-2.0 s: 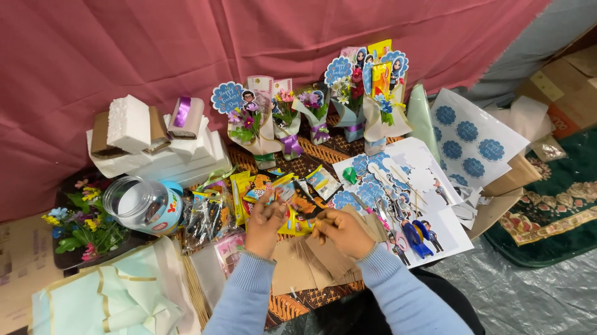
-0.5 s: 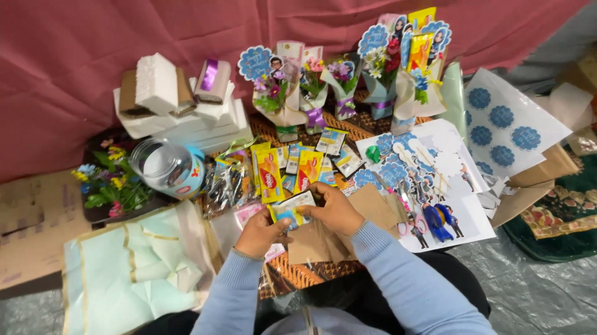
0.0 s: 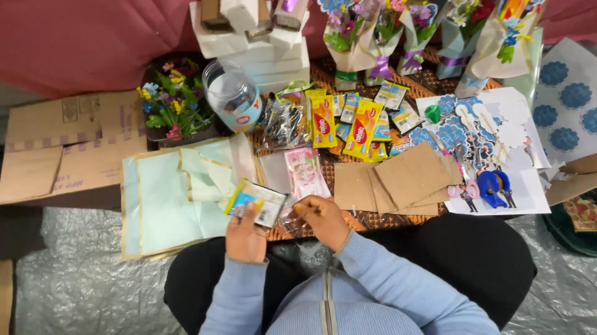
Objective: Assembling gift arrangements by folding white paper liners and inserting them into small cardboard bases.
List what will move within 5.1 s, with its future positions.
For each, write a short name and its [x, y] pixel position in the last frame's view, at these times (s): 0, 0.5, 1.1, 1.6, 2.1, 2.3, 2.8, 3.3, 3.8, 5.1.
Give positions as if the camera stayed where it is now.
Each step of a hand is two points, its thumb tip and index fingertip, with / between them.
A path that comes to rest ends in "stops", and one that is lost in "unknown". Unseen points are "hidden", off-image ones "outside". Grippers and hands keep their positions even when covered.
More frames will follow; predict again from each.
blue, yellow and white Malkist snack packet: [256, 203] [237, 222] [230, 230] [232, 225] [228, 220] [228, 222] [216, 220] [209, 220] [288, 241] [320, 212]
thin bamboo skewer: hidden hidden hidden hidden hidden hidden hidden hidden [306, 266] [366, 191]
left hand: [249, 205]/[249, 199] [228, 223]/[229, 211] [222, 236]/[224, 227] [224, 229]/[225, 221] [225, 227]/[218, 218] [225, 228]/[219, 220] [214, 224]/[211, 220] [207, 225]/[205, 220] [275, 235]/[295, 238] [318, 217]/[315, 203]
right hand: [293, 207]/[292, 212] [330, 218]/[332, 222] [280, 210]/[289, 215] [283, 211]/[293, 215] [277, 205]/[289, 207] [266, 218]/[279, 212] [269, 216]/[277, 213] [302, 201]/[305, 206] [360, 234]/[369, 239] [369, 212]/[357, 196]

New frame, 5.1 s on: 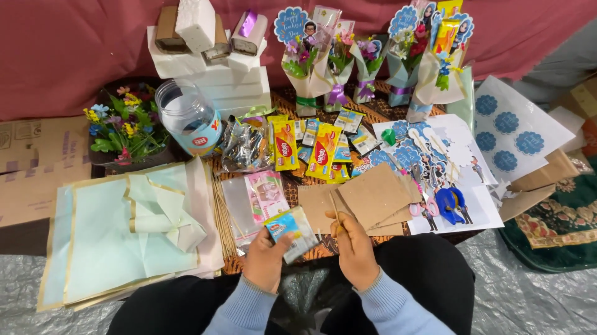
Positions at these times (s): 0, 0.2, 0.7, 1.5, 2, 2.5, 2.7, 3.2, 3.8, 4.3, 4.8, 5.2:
blue, yellow and white Malkist snack packet: [291, 234] [283, 224] [283, 227] [287, 228] [307, 227] [339, 225] [349, 226] [354, 227] [373, 231] [444, 203] [464, 197] [471, 201]
thin bamboo skewer: [336, 210] [310, 253] [299, 245] [304, 258] [324, 260] [352, 270] [360, 271] [364, 267] [378, 267] [432, 244] [451, 237] [456, 235]
left hand: [290, 238]/[286, 224] [281, 227]/[279, 217] [287, 235]/[282, 223] [290, 235]/[287, 226] [309, 232]/[307, 224] [341, 229]/[340, 220] [349, 230]/[348, 222] [353, 230]/[353, 223] [378, 234]/[371, 229] [447, 205]/[441, 201] [467, 197]/[463, 193] [470, 202]/[466, 197]
right hand: [339, 231]/[327, 215] [311, 252]/[308, 256] [306, 252]/[304, 260] [305, 256]/[303, 240] [324, 256]/[323, 244] [352, 256]/[352, 237] [361, 261]/[366, 230] [366, 259]/[370, 230] [376, 252]/[379, 241] [457, 226]/[457, 217] [451, 221]/[461, 223] [447, 222]/[455, 217]

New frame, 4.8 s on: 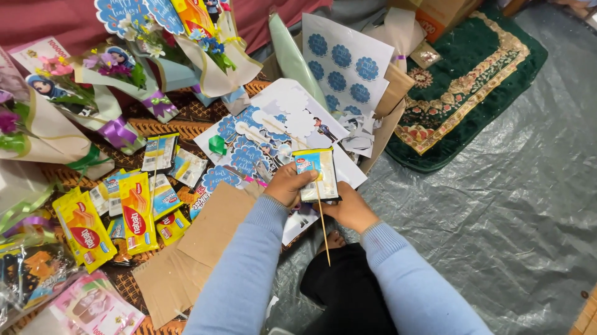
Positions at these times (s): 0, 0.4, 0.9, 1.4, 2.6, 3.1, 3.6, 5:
blue, yellow and white Malkist snack packet: [316, 174] [322, 176] [323, 174] [322, 174] [323, 174] [322, 174] [296, 184] outside
thin bamboo skewer: [323, 221] [324, 219] [325, 216] [325, 217] [327, 214] [327, 215] [311, 239] outside
small piece of clear tape: hidden hidden hidden [331, 217] [325, 216] [332, 233] [367, 231] outside
left hand: [317, 173]/[314, 169] [321, 178]/[317, 174] [322, 175]/[319, 170] [322, 176]/[318, 171] [324, 176]/[319, 170] [324, 176]/[319, 170] [297, 189]/[290, 184] outside
right hand: [318, 203]/[331, 194] [318, 202]/[327, 188] [337, 213]/[337, 215] [341, 221]/[341, 224] [330, 216]/[338, 228] [341, 235]/[349, 244] [365, 234]/[360, 226] outside/[118, 285]

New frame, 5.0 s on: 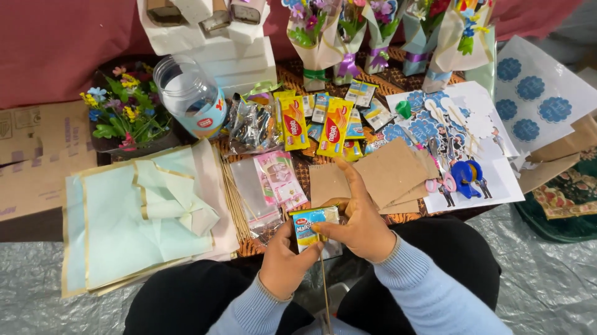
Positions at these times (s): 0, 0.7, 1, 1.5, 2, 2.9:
blue, yellow and white Malkist snack packet: [316, 232] [289, 214] [287, 215] [290, 215] stops
thin bamboo skewer: [324, 277] [311, 251] [315, 256] [318, 266] [315, 267] [316, 272]
small piece of clear tape: [322, 234] [309, 234] [305, 236] [307, 233] [310, 232] [301, 232]
left hand: [318, 248]/[313, 225] [295, 230]/[291, 214] [295, 230]/[289, 217] [296, 230]/[293, 217] [299, 231]/[295, 218] [301, 234]/[297, 218]
right hand: [322, 232]/[339, 160] [314, 241]/[315, 241] [307, 244]/[311, 246] [314, 243]/[310, 240] [322, 245]/[317, 237] [310, 249]/[304, 242]

